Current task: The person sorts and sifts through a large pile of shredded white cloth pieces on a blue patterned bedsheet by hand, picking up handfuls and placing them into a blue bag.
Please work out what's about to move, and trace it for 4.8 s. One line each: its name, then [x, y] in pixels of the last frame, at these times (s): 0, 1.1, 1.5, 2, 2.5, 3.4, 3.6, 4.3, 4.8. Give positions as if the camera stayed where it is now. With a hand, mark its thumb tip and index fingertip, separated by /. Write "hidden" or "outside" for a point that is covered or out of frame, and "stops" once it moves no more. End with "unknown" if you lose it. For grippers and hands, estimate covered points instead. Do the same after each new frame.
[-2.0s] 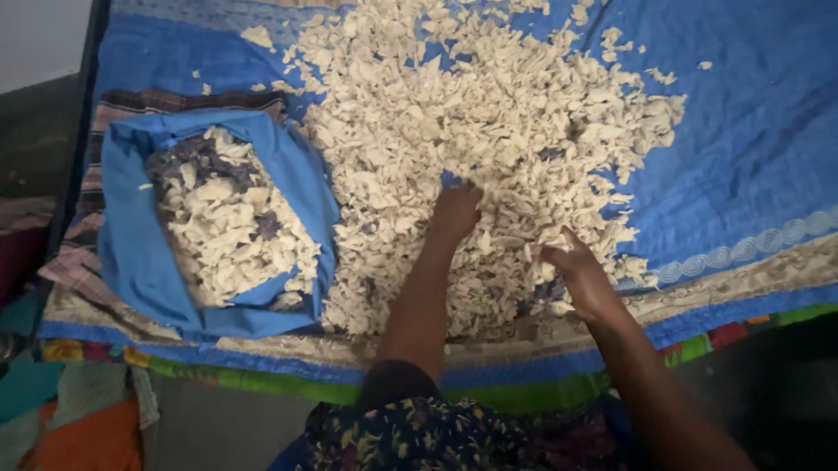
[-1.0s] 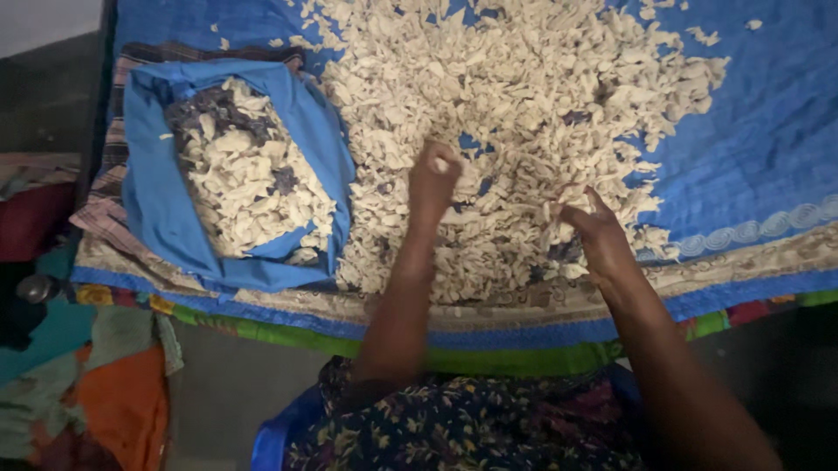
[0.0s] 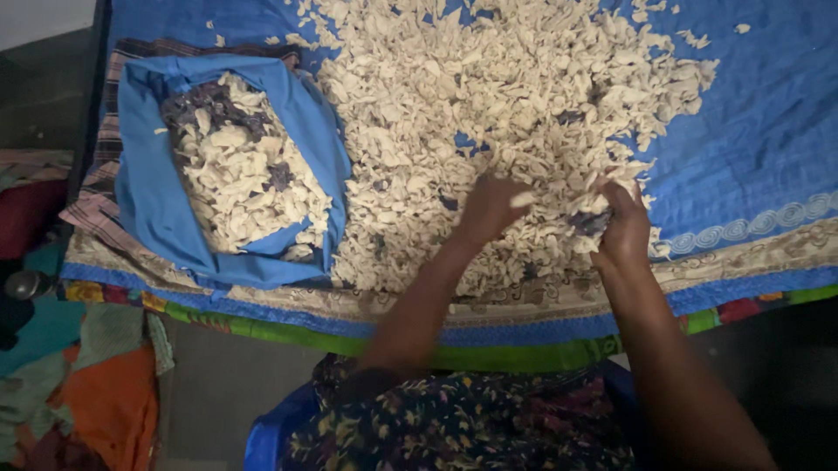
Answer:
handful of white and purple cloth scraps: [592, 204] [576, 203] [578, 204] [578, 206] [576, 207] [574, 208] [574, 207] [588, 200] [576, 206]
small bunch of white cloth scraps: [521, 199] [490, 162] [504, 197] [403, 139] [384, 137] [394, 175] [434, 190] [412, 160] [517, 194]
left hand: [530, 211]/[529, 191] [504, 173]/[486, 159] [497, 203]/[510, 187] [417, 143]/[404, 138] [400, 145]/[369, 131] [415, 179]/[404, 168] [441, 202]/[442, 183] [427, 156]/[424, 149] [519, 205]/[518, 195]
right hand: [605, 182]/[606, 170] [586, 184]/[590, 163] [585, 183]/[594, 160] [586, 186]/[590, 162] [583, 186]/[587, 167] [581, 187]/[587, 164] [580, 188]/[589, 165] [595, 180]/[601, 160] [587, 182]/[585, 164]

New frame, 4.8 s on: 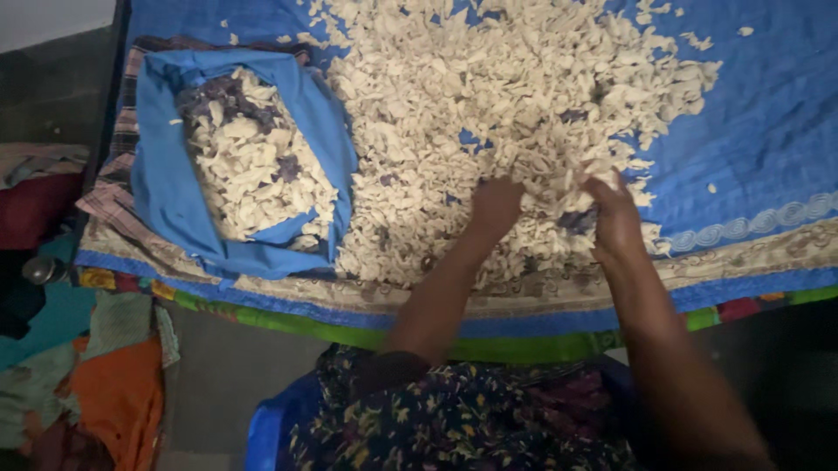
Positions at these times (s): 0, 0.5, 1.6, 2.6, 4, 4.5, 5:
blue cloth bag: [244, 164] [244, 164] [244, 164] [244, 164] [239, 166] [257, 159] [223, 162]
handful of white and purple cloth scraps: [576, 200] [557, 197] [288, 155] hidden hidden hidden hidden
small bunch of white cloth scraps: [519, 191] [499, 178] hidden hidden hidden hidden hidden
left hand: [520, 201]/[520, 192] [504, 183]/[496, 164] [296, 166]/[270, 125] [216, 171]/[196, 140] [216, 170]/[194, 151] [288, 233]/[290, 253] [187, 214]/[214, 229]
right hand: [587, 177]/[585, 159] [582, 170]/[558, 165] [306, 162]/[304, 139] [299, 172]/[276, 157] [348, 182]/[360, 172] [360, 187]/[362, 186] [336, 134]/[330, 143]

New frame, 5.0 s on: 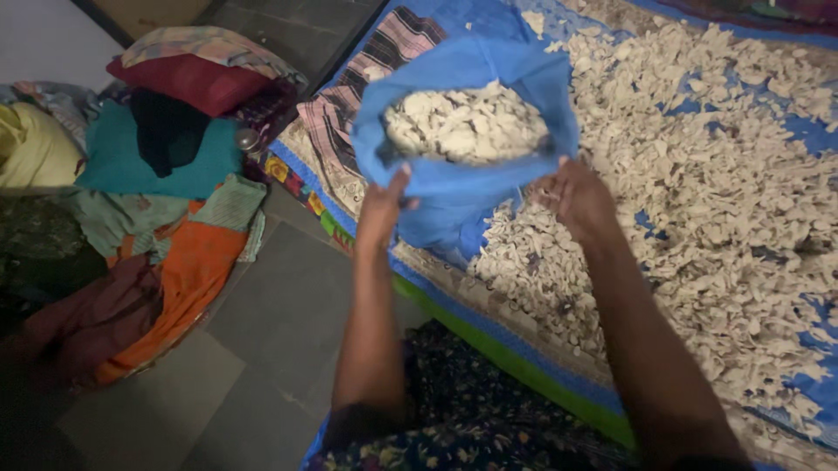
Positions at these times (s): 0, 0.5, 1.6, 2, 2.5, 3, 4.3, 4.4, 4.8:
blue cloth bag: [465, 141] [468, 135] [443, 166] [446, 154] [434, 159] [437, 161] [441, 139] [447, 135] [466, 138]
left hand: [408, 167]/[411, 189] [501, 168]/[500, 161] [438, 206]/[446, 167] [437, 172]/[425, 170] [337, 109]/[351, 70] [344, 145]/[350, 126] [453, 235]/[457, 202] [469, 252]/[470, 219] [549, 257]/[553, 226]
right hand: [563, 162]/[549, 167] [558, 177]/[543, 170] [565, 239]/[561, 242] [503, 196]/[500, 192] [523, 74]/[526, 54] [478, 83]/[483, 53] [487, 186]/[479, 164] [497, 201]/[487, 178] [685, 254]/[684, 242]

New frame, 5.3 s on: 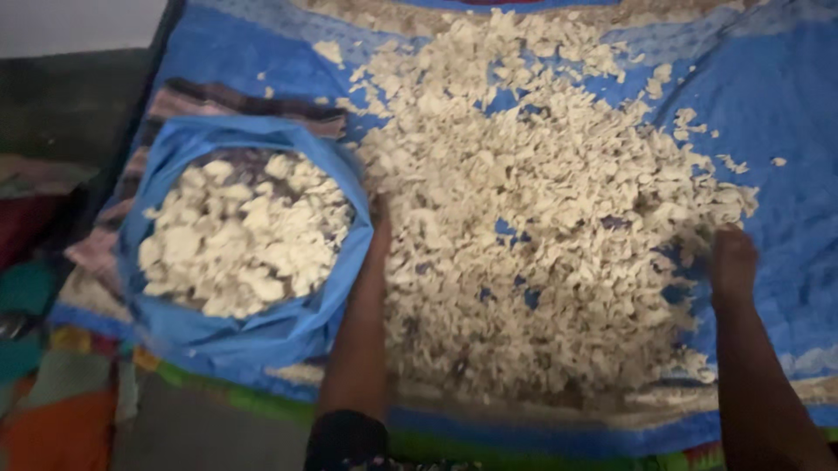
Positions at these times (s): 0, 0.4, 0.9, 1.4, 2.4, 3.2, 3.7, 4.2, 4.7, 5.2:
pile of shredded white cloth: [537, 216] [531, 229] [498, 224] [498, 220] [511, 243] [515, 254] stops
left hand: [385, 194]/[366, 181] [367, 183]/[345, 178] [440, 183]/[409, 172] [466, 202]/[448, 190] [443, 339]/[450, 295] [487, 458]/[491, 420] [460, 443]/[463, 414] [476, 448]/[477, 422] [472, 461]/[475, 431] [464, 424]/[465, 405]
right hand: [705, 229]/[717, 214] [714, 222]/[730, 206] [533, 166]/[531, 155] [514, 174]/[509, 158] [619, 304]/[598, 279] [582, 434]/[562, 394] outside [782, 388]/[792, 381] [783, 369]/[804, 382] [761, 395]/[760, 395]

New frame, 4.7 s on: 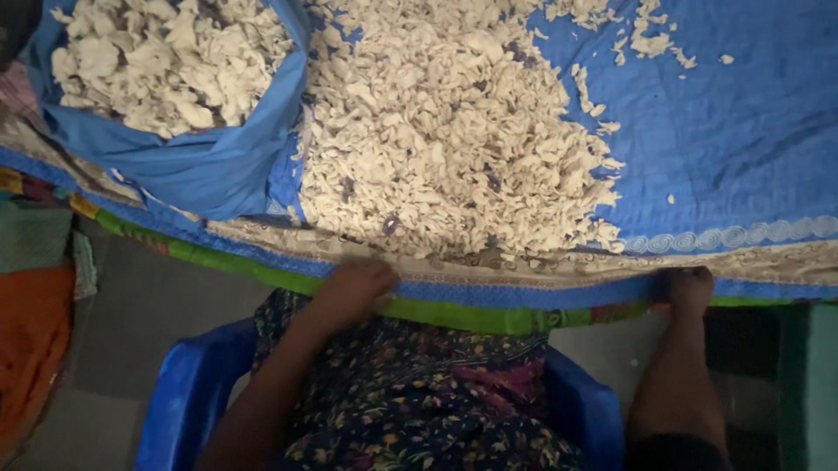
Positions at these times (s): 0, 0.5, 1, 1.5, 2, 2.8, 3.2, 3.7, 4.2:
pile of shredded white cloth: [445, 128] [445, 128] [445, 128] [449, 100] [434, 109] [430, 116] stops
handful of white cloth scraps: hidden hidden hidden hidden hidden [477, 147] [504, 176] [536, 190] [514, 194]
left hand: [390, 303]/[396, 281] [384, 271]/[387, 256] [408, 181]/[407, 159] [439, 211]/[444, 186] [389, 210]/[354, 164] [299, 188]/[278, 173] [325, 178]/[318, 151] [494, 220]/[507, 196] [521, 196]/[528, 151]
right hand: [669, 248]/[683, 259] [644, 264]/[644, 266] [489, 193]/[482, 182] [439, 188]/[441, 159] [466, 176]/[488, 147] [479, 163]/[494, 140] [520, 176]/[521, 153] [536, 198]/[547, 171] [529, 183]/[525, 171]

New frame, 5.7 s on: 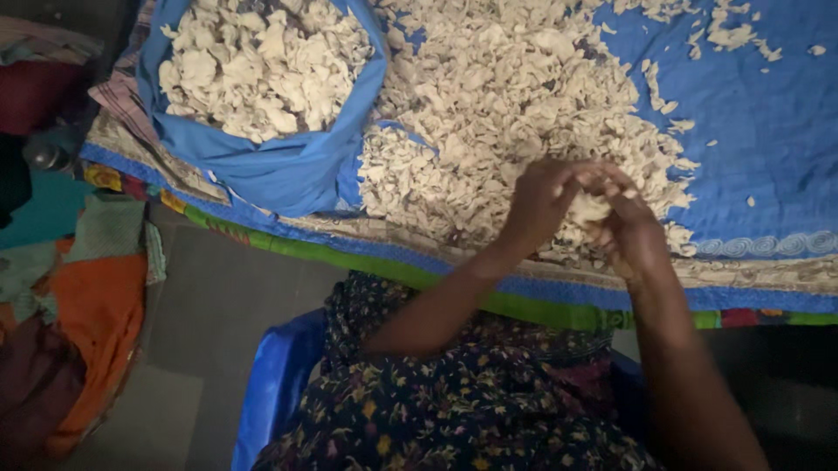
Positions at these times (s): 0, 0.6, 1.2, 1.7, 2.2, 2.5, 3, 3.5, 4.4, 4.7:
handful of white cloth scraps: [589, 207] [563, 215] [558, 236] [595, 214] [611, 206] [619, 206] [619, 215] [588, 216] [634, 202] [627, 202]
left hand: [581, 181]/[591, 161] [431, 143]/[440, 132] [385, 168]/[387, 165] [362, 197]/[358, 204] [519, 204]/[523, 156] [470, 147]/[468, 125] [488, 198]/[497, 179] [548, 204]/[549, 176] [523, 157]/[540, 146] [468, 145]/[469, 126]
right hand: [604, 191]/[594, 171] [571, 213]/[575, 207] [565, 228]/[557, 215] [612, 207]/[599, 191] [626, 201]/[620, 186] [619, 202]/[636, 193] [627, 205]/[639, 207] [601, 210]/[611, 209] [655, 179]/[647, 174] [648, 180]/[640, 177]

